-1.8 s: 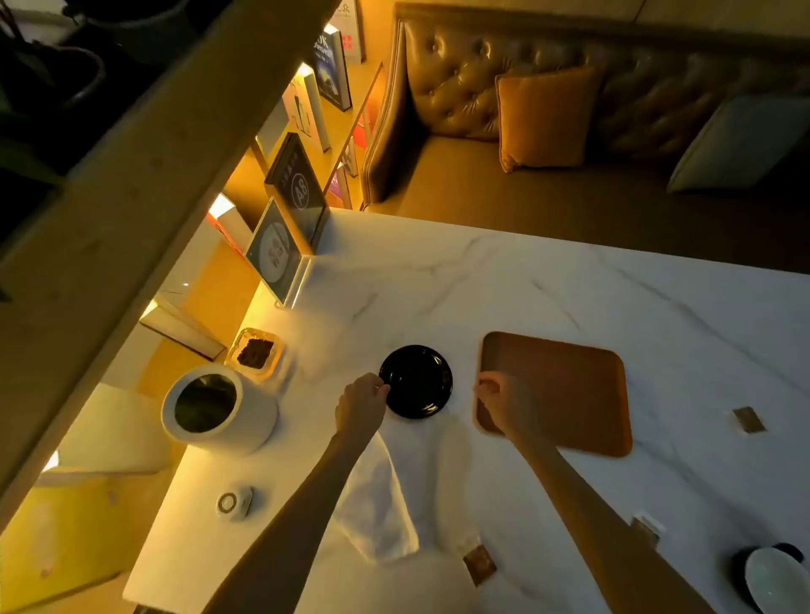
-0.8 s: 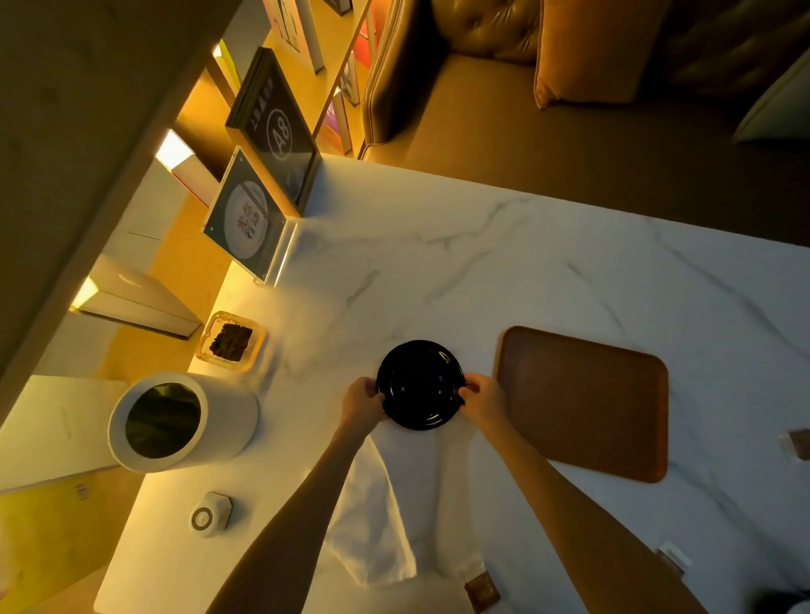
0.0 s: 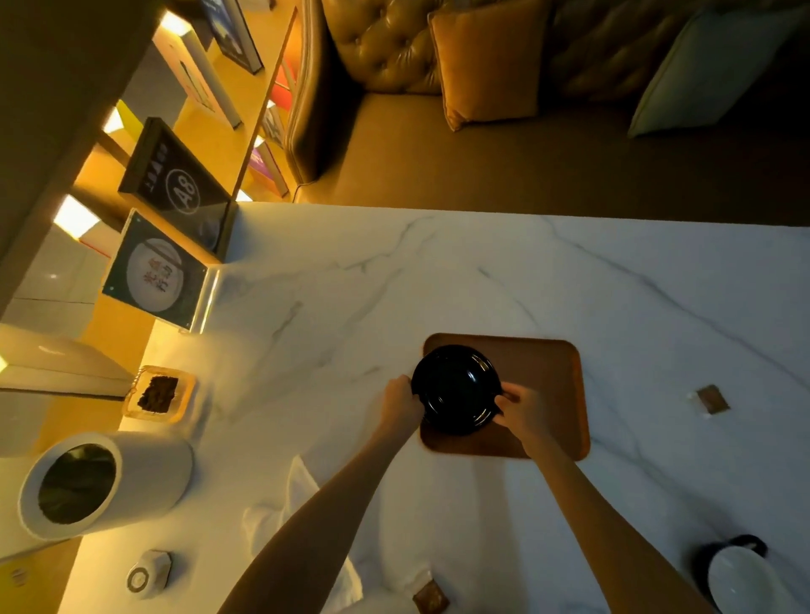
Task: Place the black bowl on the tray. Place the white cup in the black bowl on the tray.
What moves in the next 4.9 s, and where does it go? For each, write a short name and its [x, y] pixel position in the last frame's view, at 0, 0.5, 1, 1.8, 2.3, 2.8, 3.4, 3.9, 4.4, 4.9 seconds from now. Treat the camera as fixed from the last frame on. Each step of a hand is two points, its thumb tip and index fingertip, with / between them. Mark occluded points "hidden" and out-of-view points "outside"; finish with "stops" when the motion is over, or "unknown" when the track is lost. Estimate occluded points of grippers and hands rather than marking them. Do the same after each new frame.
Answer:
white cup with black handle: [747, 580] [747, 580] [747, 580] [747, 580] [747, 580] [747, 580] [747, 580] [741, 585] [740, 587] [690, 575]
left hand: [413, 399]/[415, 399] [420, 400]/[419, 396] [423, 401]/[421, 392] [412, 414]/[403, 414] [422, 501]/[410, 478] [489, 547]/[475, 519] [699, 572]/[673, 546] [727, 576]/[706, 546] [722, 583]/[711, 556] [669, 587]/[652, 546]
right hand: [497, 403]/[495, 387] [502, 407]/[502, 392] [503, 407]/[505, 392] [519, 411]/[521, 401] [522, 538]/[539, 498] outside/[645, 576] outside outside/[766, 583] outside/[761, 578] [742, 605]/[723, 558]

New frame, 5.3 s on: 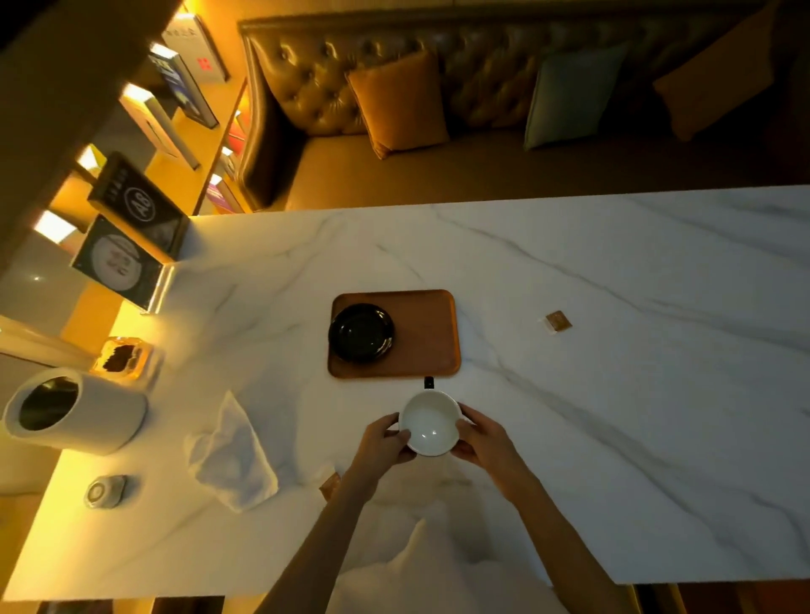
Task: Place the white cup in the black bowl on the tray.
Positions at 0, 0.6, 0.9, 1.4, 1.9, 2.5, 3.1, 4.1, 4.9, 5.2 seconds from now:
white cup with black handle: [430, 422] [359, 415] [358, 386] [365, 335] [364, 330] [363, 329] [363, 332] [362, 331] [355, 326] [355, 326]
left hand: [408, 433]/[405, 417] [338, 423]/[335, 407] [337, 392]/[334, 381] [347, 342]/[348, 333] [346, 336]/[346, 329] [344, 334]/[343, 328] [345, 337]/[344, 331] [343, 334]/[344, 328] [312, 339]/[315, 339] [294, 364]/[292, 353]
right hand: [456, 422]/[453, 405] [379, 417]/[382, 396] [375, 389]/[378, 370] [380, 337]/[381, 323] [377, 331]/[380, 320] [378, 328]/[382, 322] [379, 327]/[382, 323] [379, 327]/[382, 321] [400, 332]/[405, 327] [380, 361]/[391, 340]

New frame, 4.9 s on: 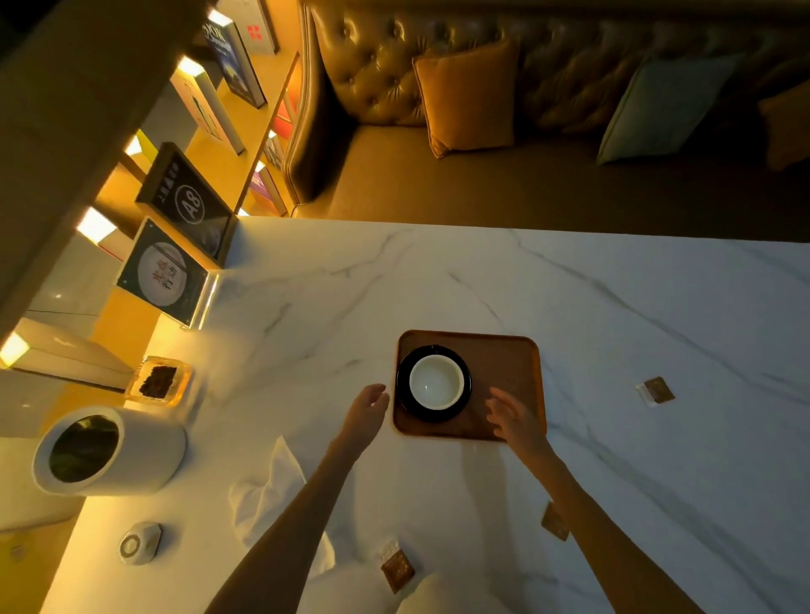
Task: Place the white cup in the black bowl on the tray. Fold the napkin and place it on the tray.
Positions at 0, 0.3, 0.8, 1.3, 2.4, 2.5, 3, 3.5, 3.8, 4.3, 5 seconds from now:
white napkin: [268, 498] [268, 498] [268, 498] [268, 498] [297, 498] [271, 495] [154, 463] [200, 478] [189, 369] [68, 555] outside
left hand: [386, 395]/[385, 391] [370, 433]/[364, 413] [310, 516]/[306, 488] [220, 538]/[221, 519] [271, 467]/[270, 459] [240, 451]/[235, 449] [138, 439]/[150, 419] outside outside unknown
right hand: [490, 400]/[491, 389] [477, 446]/[485, 414] [423, 510]/[432, 470] [330, 511]/[343, 480] [324, 473]/[328, 471] [336, 458]/[333, 455] [163, 421]/[167, 384] [250, 310]/[177, 288] [452, 203]/[394, 158] unknown

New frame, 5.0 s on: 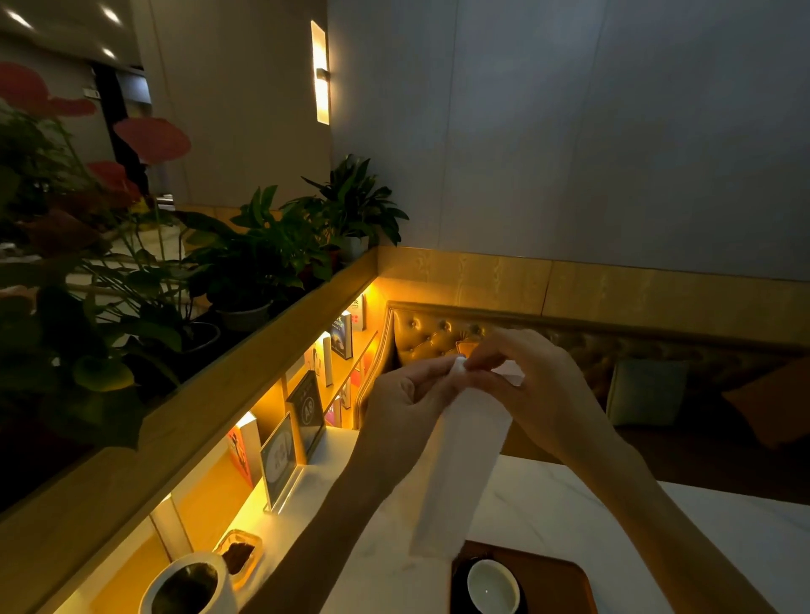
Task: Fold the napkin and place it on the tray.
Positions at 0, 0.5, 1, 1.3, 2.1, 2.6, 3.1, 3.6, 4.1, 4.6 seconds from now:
white napkin: [458, 462] [435, 467] [434, 454] [469, 460] [498, 448] [502, 444] [467, 443] [466, 464] [457, 539] outside
left hand: [462, 374]/[466, 353] [422, 357]/[426, 342] [430, 363]/[435, 354] [449, 455]/[453, 437] [448, 487]/[442, 453] [437, 494]/[440, 477] [374, 429]/[383, 428] [382, 415]/[384, 414] [387, 473]/[384, 471] [378, 534]/[370, 538]
right hand: [462, 377]/[470, 362] [482, 388]/[476, 352] [440, 368]/[434, 349] [469, 344]/[466, 323] [497, 350]/[495, 331] [505, 353]/[504, 334] [539, 382]/[544, 365] [552, 414]/[564, 404] [528, 493]/[528, 490] [473, 597]/[465, 606]

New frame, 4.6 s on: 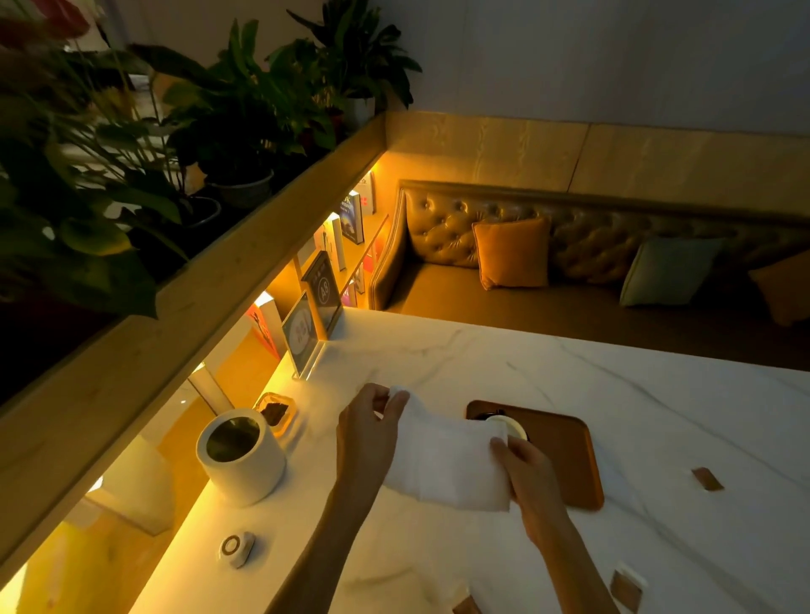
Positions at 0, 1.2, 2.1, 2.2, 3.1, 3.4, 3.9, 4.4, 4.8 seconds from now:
white napkin: [447, 458] [459, 415] [471, 456] [476, 456] [495, 463] [495, 458] [489, 443] [489, 435] [513, 469]
left hand: [403, 390]/[396, 394] [451, 423]/[466, 419] [434, 425]/[439, 426] [445, 445]/[436, 426] [421, 455]/[448, 471] [422, 447]/[446, 459] [438, 450]/[447, 426] [446, 443]/[446, 419] [470, 437]/[483, 443]
right hand: [492, 440]/[485, 447] [460, 442]/[463, 425] [507, 435]/[498, 427] [510, 439]/[501, 428] [539, 453]/[537, 455] [546, 447]/[537, 452] [539, 460]/[523, 413] [533, 450]/[523, 414] [556, 447]/[540, 449]

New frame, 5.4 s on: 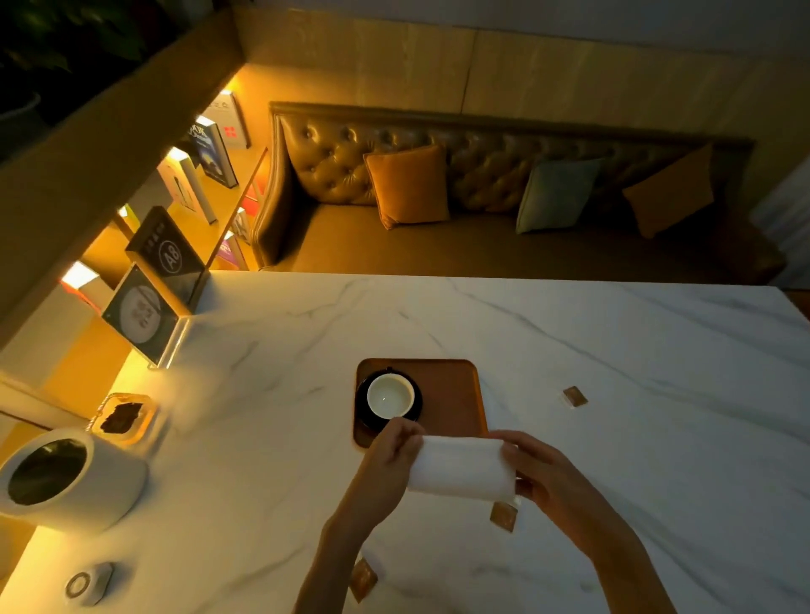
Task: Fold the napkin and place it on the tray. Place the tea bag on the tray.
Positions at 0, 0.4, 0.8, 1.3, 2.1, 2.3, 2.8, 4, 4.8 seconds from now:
white napkin: [462, 467] [468, 431] [458, 426] [460, 422] [455, 426] stops
brown tea bag packet: [363, 579] [363, 579] [363, 579] [363, 579] hidden hidden hidden [359, 581] [441, 520]
left hand: [417, 437]/[428, 441] [440, 409]/[443, 411] [432, 406]/[435, 409] [447, 447]/[437, 414] [460, 454]/[441, 421] [464, 465]/[441, 423] [450, 464]/[437, 425] [341, 565]/[337, 566] [449, 518]/[455, 522]
right hand: [503, 448]/[484, 440] [492, 421]/[487, 420] [477, 413]/[475, 412] [478, 436]/[477, 413] [465, 441]/[470, 420] [463, 445]/[471, 422] [475, 447]/[479, 418] [363, 559]/[368, 558] [503, 501]/[511, 506]

